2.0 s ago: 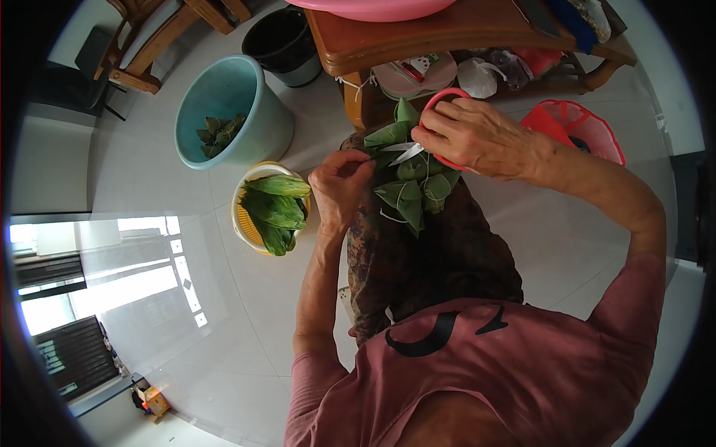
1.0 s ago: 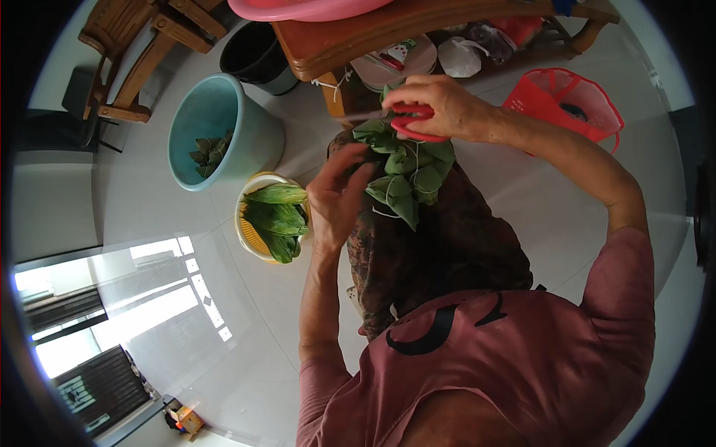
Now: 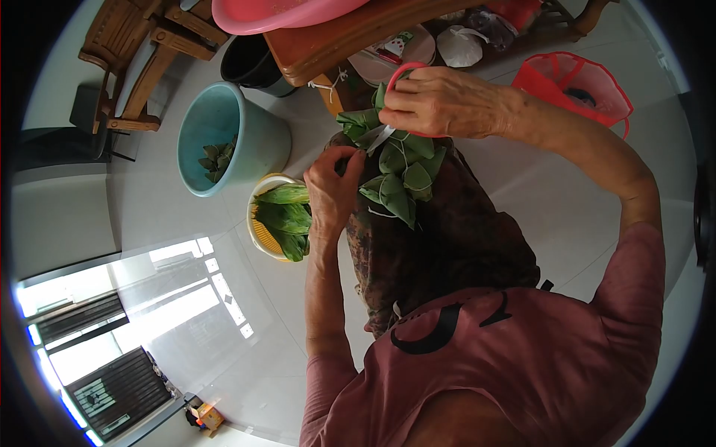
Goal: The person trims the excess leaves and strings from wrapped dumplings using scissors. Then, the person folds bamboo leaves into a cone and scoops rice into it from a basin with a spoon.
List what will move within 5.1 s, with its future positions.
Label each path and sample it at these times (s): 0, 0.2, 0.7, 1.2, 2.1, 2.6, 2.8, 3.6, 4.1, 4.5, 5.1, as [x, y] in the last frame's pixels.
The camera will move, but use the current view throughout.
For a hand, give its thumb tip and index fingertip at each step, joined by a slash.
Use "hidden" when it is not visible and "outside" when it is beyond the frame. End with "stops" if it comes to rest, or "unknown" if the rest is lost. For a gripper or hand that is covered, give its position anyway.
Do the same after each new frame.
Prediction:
red-handled scissors: [389, 125] [379, 134] [400, 122] [392, 105] [407, 113] [427, 109] [417, 125] [382, 172] [375, 175] [378, 176] [459, 130]
bunch of wrapped dumplings: [401, 159] [401, 160] [400, 158] [401, 155] [393, 156] [395, 159] [389, 163] [371, 163] [372, 155] [375, 154] [382, 146]
green leaf trimmings: hidden hidden hidden hidden [336, 147] [325, 154] [321, 156] [303, 169] [308, 165] [252, 165] [211, 166]
left hand: [359, 154]/[355, 153] [361, 155]/[355, 153] [355, 171]/[360, 161] [375, 147]/[369, 146] [357, 148]/[350, 130] [359, 128]/[359, 126] [337, 134]/[339, 139] [328, 159]/[327, 154] [336, 158]/[332, 152] [335, 154]/[334, 148] [210, 162]/[214, 159]
right hand: [414, 119]/[397, 112] [404, 122]/[388, 118] [424, 124]/[402, 111] [413, 103]/[395, 94] [431, 120]/[409, 100] [454, 125]/[439, 97] [441, 139]/[427, 111] [398, 191]/[400, 164] [385, 197]/[392, 172] [386, 194]/[390, 172] [457, 144]/[459, 110]

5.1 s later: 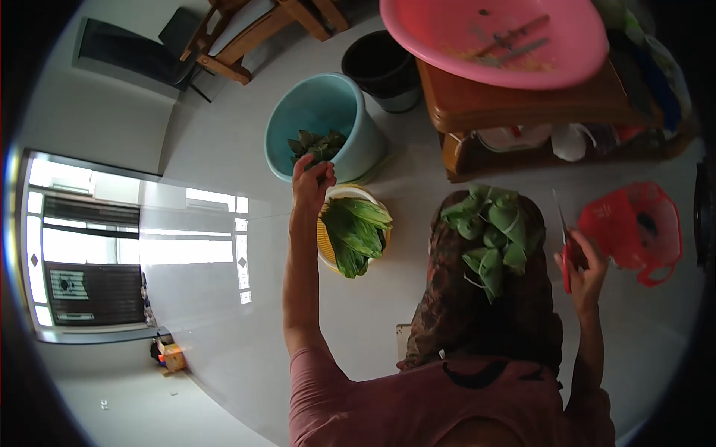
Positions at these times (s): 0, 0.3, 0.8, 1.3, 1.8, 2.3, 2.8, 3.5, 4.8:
red-handled scissors: [565, 248] [573, 217] [647, 98] stops
bunch of wrapped dumplings: [494, 232] [494, 232] [494, 232] [494, 232] [494, 232] [491, 225] [515, 242] hidden hidden
green leaf trimmings: [317, 163] [320, 111] hidden hidden hidden hidden hidden hidden hidden
narrow bamboo leaf: hidden hidden [384, 161] [384, 161] [384, 163] [380, 170] [366, 222] [348, 209] [348, 209]
left hand: [317, 159]/[322, 156] [306, 96]/[307, 103] [330, 156]/[333, 152] [351, 224]/[348, 220] [370, 182]/[369, 172] [365, 189]/[364, 190] [401, 240]/[391, 226] [436, 239]/[431, 218] unknown
right hand: [556, 256]/[571, 230] [566, 229]/[579, 203] [642, 103]/[649, 102] [647, 84]/[653, 90] [586, 204]/[583, 191] [501, 248]/[512, 186] [533, 255]/[543, 218] unknown

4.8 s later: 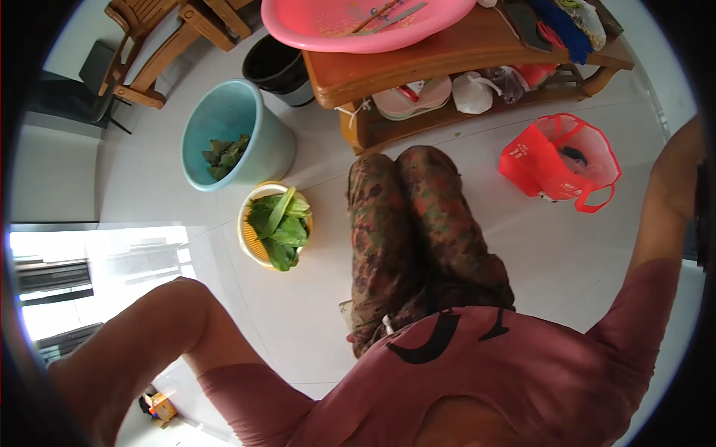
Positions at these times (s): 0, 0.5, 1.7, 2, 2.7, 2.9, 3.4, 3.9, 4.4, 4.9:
ball of white string: [487, 2] [487, 2] outside [513, 2] hidden hidden hidden hidden hidden hidden
broad bamboo leaf: hidden hidden hidden hidden hidden hidden [275, 251] [271, 258] [278, 231] [256, 170]

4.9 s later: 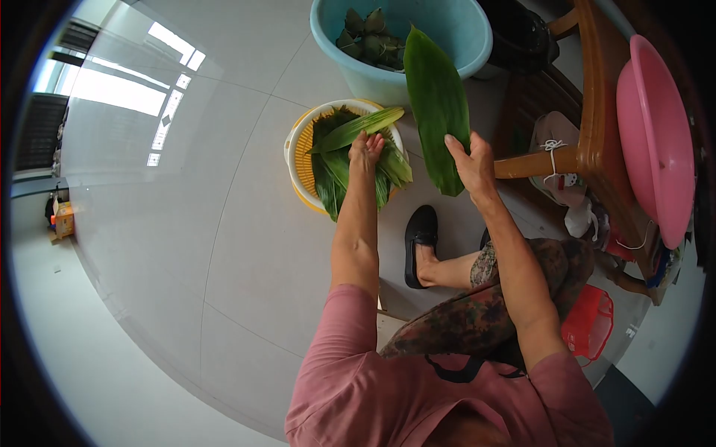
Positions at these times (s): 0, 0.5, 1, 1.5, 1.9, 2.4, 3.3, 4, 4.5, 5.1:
pink plastic basin: [657, 140] [657, 140] [657, 140] [657, 140] [657, 140] [657, 140] [657, 140] [649, 173] [651, 153] [656, 145]
broad bamboo leaf: [437, 110] [410, 127] [376, 146] [357, 130] [387, 99] [459, 114] [411, 135] [414, 155] [440, 157] [459, 135]
narrow bamboo leaf: [358, 130] [320, 167] [385, 185] hidden hidden hidden hidden hidden hidden hidden
left hand: [360, 129]/[365, 134] [330, 176]/[326, 169] [386, 175]/[379, 171] [376, 166]/[361, 165] [405, 127]/[391, 114] [463, 145]/[451, 131] [664, 170]/[642, 158] [627, 244]/[628, 229] [672, 227]/[658, 208] [380, 162]/[369, 165]
right hand: [446, 136]/[447, 134] [429, 145]/[432, 142] [394, 170]/[385, 167] [402, 153]/[391, 151] [406, 122]/[397, 119] [467, 113]/[449, 112] [424, 145]/[420, 127] [416, 150]/[410, 139] [449, 140]/[440, 129] [466, 124]/[465, 116]

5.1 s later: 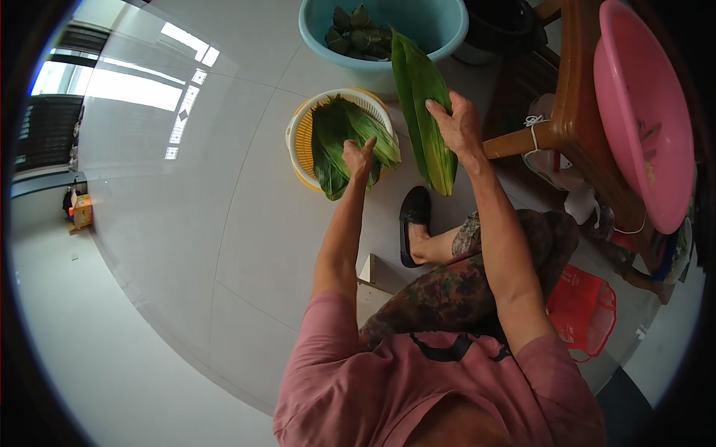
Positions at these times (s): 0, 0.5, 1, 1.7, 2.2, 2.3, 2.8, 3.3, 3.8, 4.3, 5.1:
broad bamboo leaf: [424, 112] [417, 127] [412, 132] [365, 123] [392, 125] [389, 129] [392, 134] [401, 153] [465, 170] [589, 252] [583, 276]
light green bamboo leaf: [373, 134] [351, 138] [353, 137] [397, 147] [412, 129] [409, 132] hidden hidden hidden hidden hidden
left hand: [370, 144]/[360, 147] [348, 143]/[345, 140] [337, 140]/[336, 138] [391, 159]/[388, 152] [371, 160]/[364, 151] [368, 150]/[361, 141] [380, 150]/[370, 141] [395, 158]/[383, 138] [442, 203]/[447, 177] [560, 277]/[565, 224] [589, 278]/[598, 252]
right hand: [429, 101]/[430, 95] [418, 115]/[425, 116] [414, 119]/[420, 117] [391, 124]/[381, 131] [399, 120]/[391, 116] [398, 120]/[389, 116] [392, 131]/[386, 121] [391, 138]/[384, 124] [472, 144]/[461, 127] [628, 255]/[638, 236] [596, 281]/[615, 269]

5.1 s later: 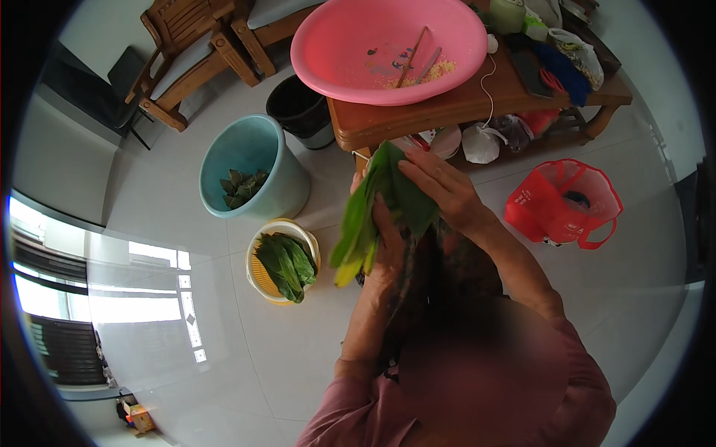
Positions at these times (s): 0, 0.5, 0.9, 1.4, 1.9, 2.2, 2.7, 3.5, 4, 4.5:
broad bamboo leaf: [380, 199] [412, 223] [419, 230] [424, 235] [364, 138] [354, 138] [354, 138] [341, 149] [343, 154] [341, 148]
left hand: [379, 195]/[365, 176] [403, 208]/[387, 182] [403, 219]/[398, 190] [403, 230]/[400, 200] [344, 156]/[338, 125] [344, 170]/[372, 152] [354, 168]/[367, 158] [364, 176]/[382, 164] [372, 178]/[382, 164] [380, 197]/[385, 177]
right hand: [423, 184]/[408, 162] [416, 192]/[399, 166] [418, 196]/[404, 179] [415, 204]/[397, 189] [376, 161]/[373, 161] [363, 151]/[363, 163] [366, 167]/[365, 172] [367, 176]/[364, 170] [363, 162]/[353, 120] [360, 174]/[348, 163]

